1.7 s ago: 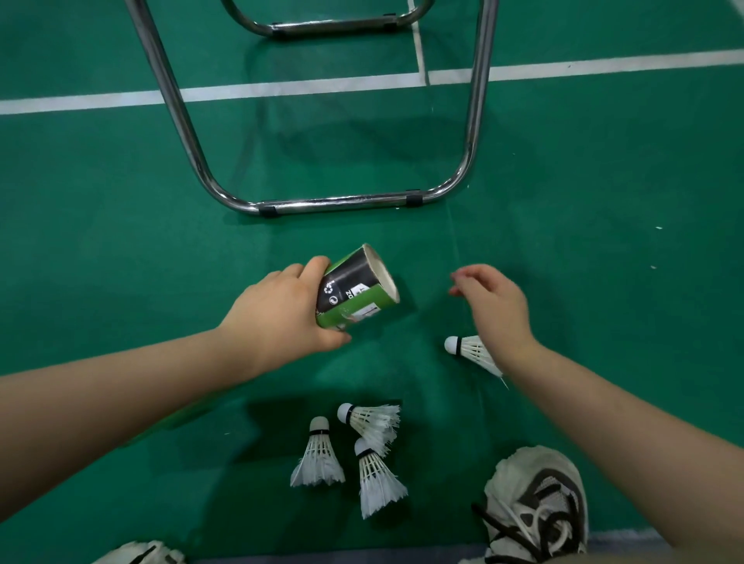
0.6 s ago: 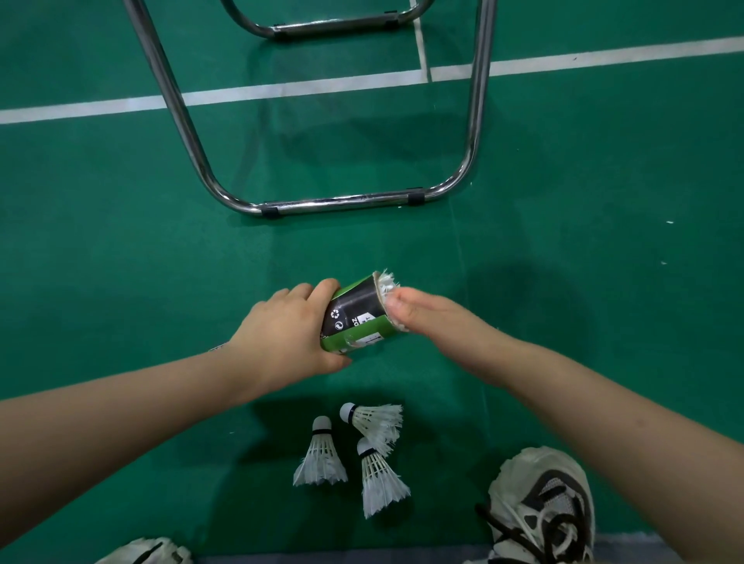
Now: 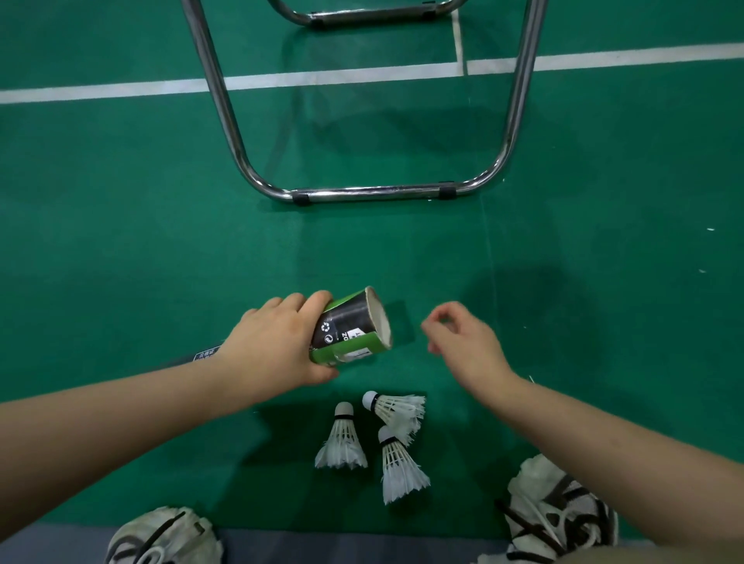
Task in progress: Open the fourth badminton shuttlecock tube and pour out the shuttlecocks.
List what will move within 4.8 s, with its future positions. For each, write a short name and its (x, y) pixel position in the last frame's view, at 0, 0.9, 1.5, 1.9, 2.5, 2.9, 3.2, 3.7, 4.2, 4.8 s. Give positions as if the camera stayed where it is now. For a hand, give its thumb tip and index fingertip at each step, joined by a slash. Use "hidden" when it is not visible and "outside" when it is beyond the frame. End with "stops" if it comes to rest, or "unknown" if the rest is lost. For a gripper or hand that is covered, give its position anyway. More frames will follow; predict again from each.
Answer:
green and black shuttlecock tube: (338, 330) (338, 359) (345, 388) (352, 375) (330, 382) (326, 376) (320, 378) (329, 371) (328, 378) (307, 364)
white feather shuttlecock: (395, 409) (424, 333) hidden hidden hidden hidden hidden hidden hidden hidden
white feather shuttlecock: (399, 465) (399, 465) (399, 465) (399, 465) (395, 467) (411, 419) (436, 315) (380, 353) hidden hidden
left hand: (345, 360)/(334, 287) (342, 393)/(331, 319) (352, 425)/(342, 345) (357, 421)/(344, 339) (333, 431)/(320, 348) (327, 426)/(313, 347) (321, 426)/(309, 348) (330, 420)/(315, 344) (330, 428)/(319, 348) (312, 413)/(292, 338)
right hand: (419, 321)/(420, 325) (446, 313)/(426, 315) (381, 424)/(346, 398) (395, 343)/(385, 357) (405, 501)/(395, 460) (427, 396)/(427, 393) (452, 337)/(441, 326) (384, 335)/(401, 337) (332, 433)/(302, 413) (373, 482)/(330, 447)

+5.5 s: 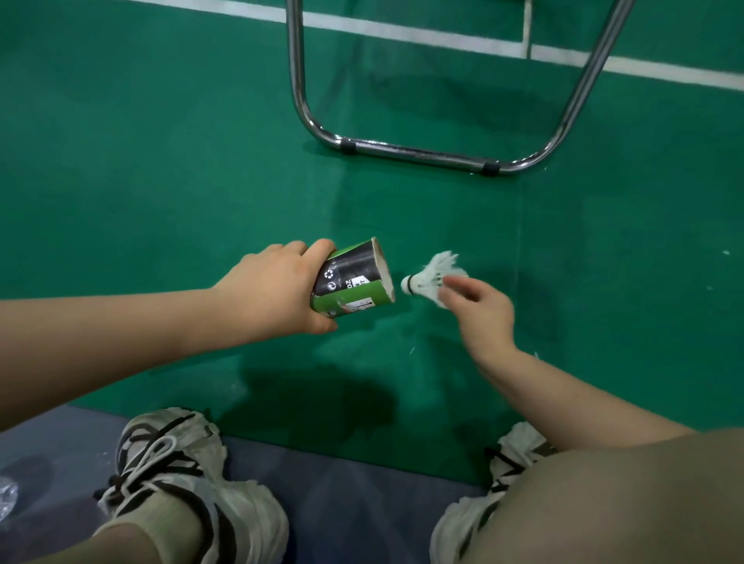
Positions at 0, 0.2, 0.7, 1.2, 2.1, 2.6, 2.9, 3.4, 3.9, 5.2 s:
green and black shuttlecock tube: (341, 281) (357, 275) (391, 238) (405, 175) outside outside (333, 13) (326, 21) (306, 60) hidden
white feather shuttlecock: (434, 280) (476, 254) (451, 196) hidden hidden hidden hidden hidden hidden hidden
left hand: (340, 324)/(330, 254) (358, 317)/(349, 247) (394, 292)/(383, 206) (411, 237)/(402, 136) outside (371, 4)/outside (385, 55)/outside (372, 60)/outside (355, 116)/(320, 6) outside
right hand: (440, 292)/(441, 279) (475, 271)/(477, 251) (424, 260)/(399, 244) (388, 211)/(360, 179) outside outside outside outside outside unknown

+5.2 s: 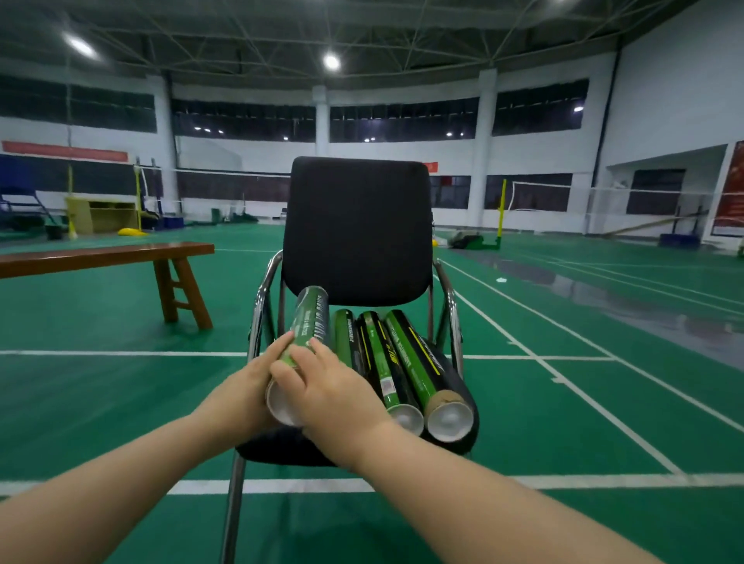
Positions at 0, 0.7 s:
green and black shuttlecock tube: (307, 331) (314, 360)
white round tube lid: (285, 402) (290, 425)
left hand: (304, 413)/(295, 330) (289, 414)/(309, 371)
right hand: (304, 430)/(283, 371) (280, 457)/(282, 418)

